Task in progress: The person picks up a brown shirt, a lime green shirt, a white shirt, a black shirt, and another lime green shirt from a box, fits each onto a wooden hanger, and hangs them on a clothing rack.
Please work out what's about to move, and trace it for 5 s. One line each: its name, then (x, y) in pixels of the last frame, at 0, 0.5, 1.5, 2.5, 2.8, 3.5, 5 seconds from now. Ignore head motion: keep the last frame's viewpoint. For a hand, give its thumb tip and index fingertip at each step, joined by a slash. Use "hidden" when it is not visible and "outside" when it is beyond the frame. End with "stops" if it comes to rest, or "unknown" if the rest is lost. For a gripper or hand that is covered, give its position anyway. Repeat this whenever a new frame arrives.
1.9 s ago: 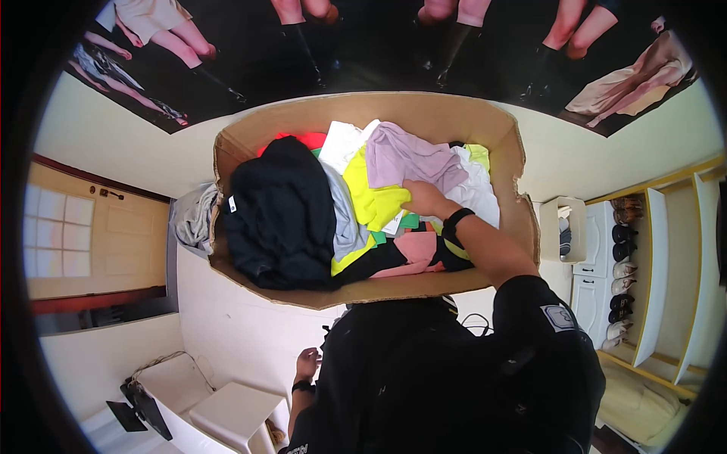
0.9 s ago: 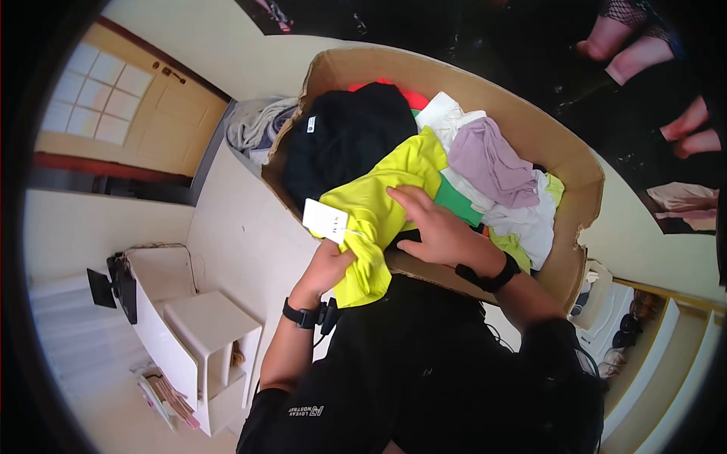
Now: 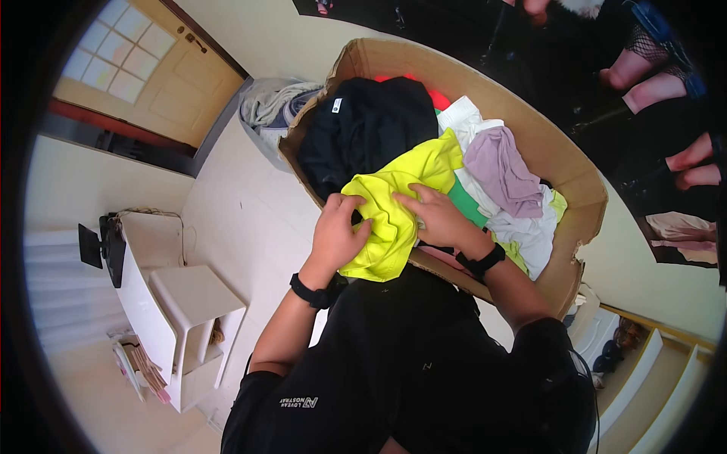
lime green Coffee T-shirt: (392, 204) (372, 182) (265, 16) (131, 316) (137, 320) (157, 337) (148, 423)
left hand: (374, 227)/(369, 210) (383, 229)/(366, 192) unknown
right hand: (419, 211)/(409, 199) (396, 161)/(405, 156) unknown

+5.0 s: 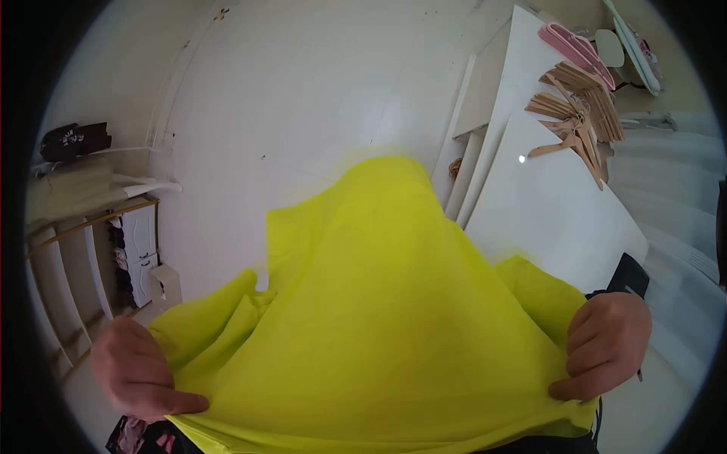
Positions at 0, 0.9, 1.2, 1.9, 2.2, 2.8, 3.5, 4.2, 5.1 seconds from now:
lime green Coffee T-shirt: (381, 318) (188, 133) (226, 121) (288, 103) (285, 67) (208, 59) (195, 163) (210, 161) (253, 161)
wooden hanger: (573, 142) (573, 142) (573, 142) (574, 151) (592, 147) outside (331, 73) (327, 85) (366, 79)
left hand: (184, 405)/(197, 400) (108, 149)/(133, 114) (130, 119)/(148, 102) (148, 71)/(165, 61) (181, 41)/(200, 30) (131, 52)/(163, 35) (70, 151)/(83, 133) (93, 147)/(106, 144) (130, 127)/(140, 123)
right hand: (570, 384)/(557, 380) (411, 67)/(423, 53) (539, 132)/(551, 137) (567, 144)/(584, 152) (590, 136)/(615, 146) outside (333, 94)/(296, 66) (332, 101)/(310, 91) (363, 94)/(346, 85)

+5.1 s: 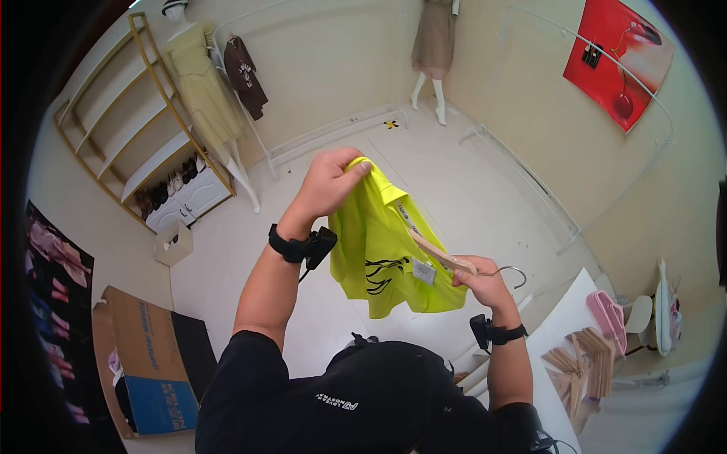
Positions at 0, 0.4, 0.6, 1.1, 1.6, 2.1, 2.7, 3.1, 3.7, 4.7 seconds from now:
lime green Coffee T-shirt: (384, 252) (415, 272) (403, 264) (371, 228) (334, 189) (303, 132) (290, 112) (302, 102) (300, 82) (265, 66)
wooden hanger: (460, 264) (466, 245) (450, 224) (385, 170) (324, 139) (289, 85) (286, 64) (291, 66) (285, 56) (231, 41)
left hand: (365, 164)/(363, 167) (386, 207)/(366, 207) (371, 209)/(358, 203) (306, 189)/(302, 185) (301, 157)/(297, 157) (271, 92)/(266, 97) (259, 77)/(255, 80) (262, 79)/(258, 81) (281, 61)/(275, 65) (244, 50)/(236, 53)
right hand: (456, 271)/(450, 259) (464, 253)/(454, 248) (446, 232)/(438, 228) (383, 173)/(381, 172) (316, 138)/(315, 140) (330, 88)/(329, 85) (310, 58)/(311, 52) (287, 102)/(288, 100) (312, 65)/(312, 61) (350, 88)/(349, 88)

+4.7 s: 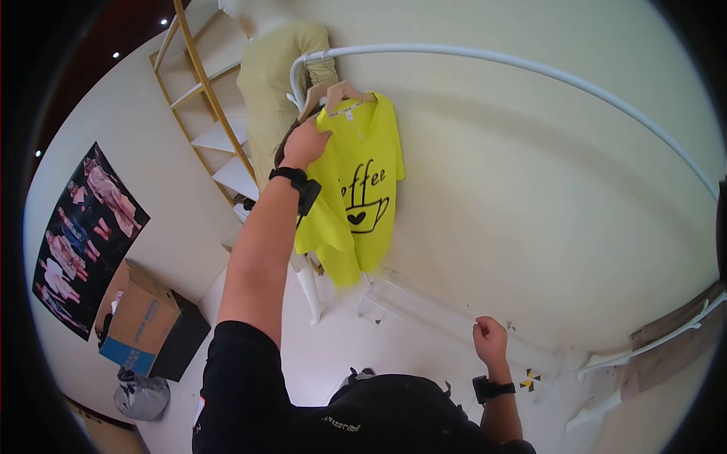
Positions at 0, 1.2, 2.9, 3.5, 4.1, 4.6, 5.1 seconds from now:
lime green Coffee T-shirt: (354, 187) (369, 202) stops
wooden hanger: (341, 91) (377, 78) hidden hidden hidden hidden hidden
white T-shirt with red print: hidden hidden (130, 291) (132, 289) (108, 295) (114, 310) (97, 311)
pale lime green shirt: hidden hidden hidden (139, 296) (114, 288) (114, 321) (104, 291)
left hand: (327, 134)/(314, 131) outside (164, 420)/(168, 422) (160, 405)/(163, 407) (102, 362)/(104, 364) (100, 333)/(99, 332) (99, 319)/(98, 317)
right hand: (476, 326)/(478, 321) (411, 419)/(415, 422) (171, 331)/(173, 331) (133, 287)/(137, 279) (106, 300)/(105, 298) (118, 298)/(119, 297) (89, 309)/(86, 309)

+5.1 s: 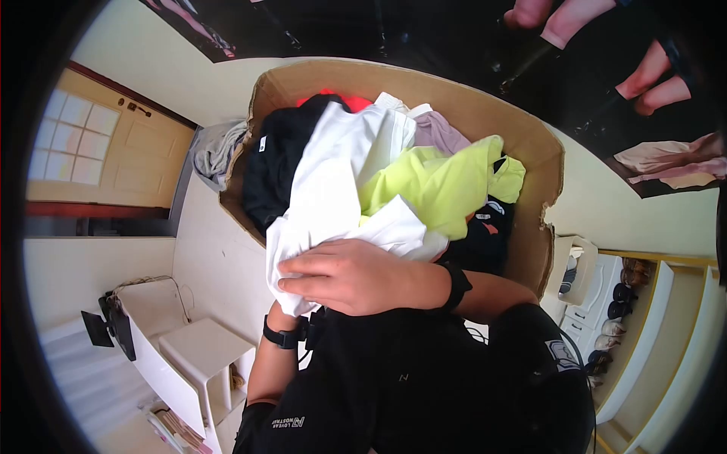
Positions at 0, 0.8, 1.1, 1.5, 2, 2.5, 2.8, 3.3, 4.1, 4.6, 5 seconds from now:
white T-shirt with red print: (335, 204) (271, 251) (253, 267) (208, 326) (190, 404) (179, 405) (173, 405) (202, 426) outside stops
pale lime green shirt: (437, 187) (386, 224) (420, 185) (299, 271) stops
left hand: (333, 280)/(322, 239) (215, 271)/(234, 244) (198, 292)/(210, 265) (164, 358)/(179, 315) (185, 430)/(178, 421) (188, 445)/(189, 443) (167, 441)/(167, 437) (210, 448)/outside outside outside outside
right hand: (318, 296)/(292, 284) (397, 201)/(396, 201) (470, 158)/(475, 133) (221, 353)/(200, 342) (151, 390)/(152, 385) (137, 373)/(137, 369) (142, 389)/(138, 391) (173, 430)/(175, 429) (197, 450)/(198, 450) (189, 434)/(189, 433) (184, 419)/(184, 417)

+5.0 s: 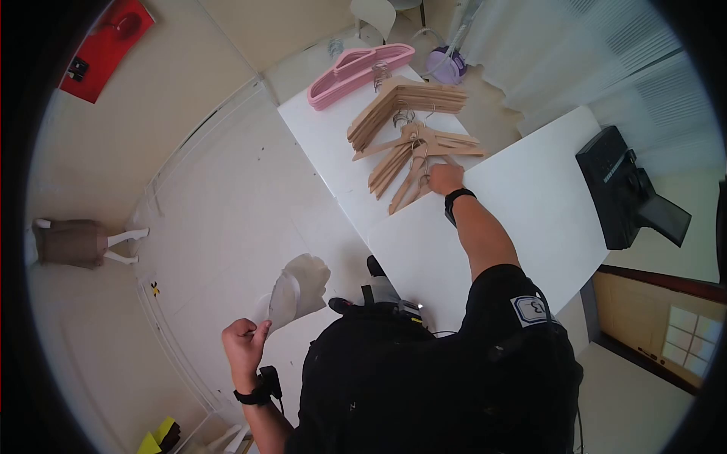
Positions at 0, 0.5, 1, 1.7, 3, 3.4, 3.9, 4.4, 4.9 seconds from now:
white T-shirt with red print: (295, 292) (293, 300) (280, 302) (232, 350) (220, 410) (189, 405) (181, 423) (185, 439) (183, 441)
wooden hanger: (420, 162) (413, 177) (401, 150) (234, 214) (186, 360) (165, 371) (148, 385) (164, 418) (157, 421)
left hand: (265, 325)/(252, 336) (264, 323)/(254, 332) (261, 332)/(251, 337) (203, 356)/(204, 357) (204, 437)/(210, 439) (178, 433)/(187, 437) (180, 448)/(185, 448) (174, 448)/(179, 451) (191, 450)/(186, 453)
right hand: (433, 180)/(435, 179) (414, 148)/(417, 151) (390, 127)/(393, 128) (203, 192)/(199, 238) (170, 369)/(183, 368) (154, 380)/(162, 375) (140, 396)/(147, 394) (164, 430)/(166, 426) (162, 430)/(162, 431)

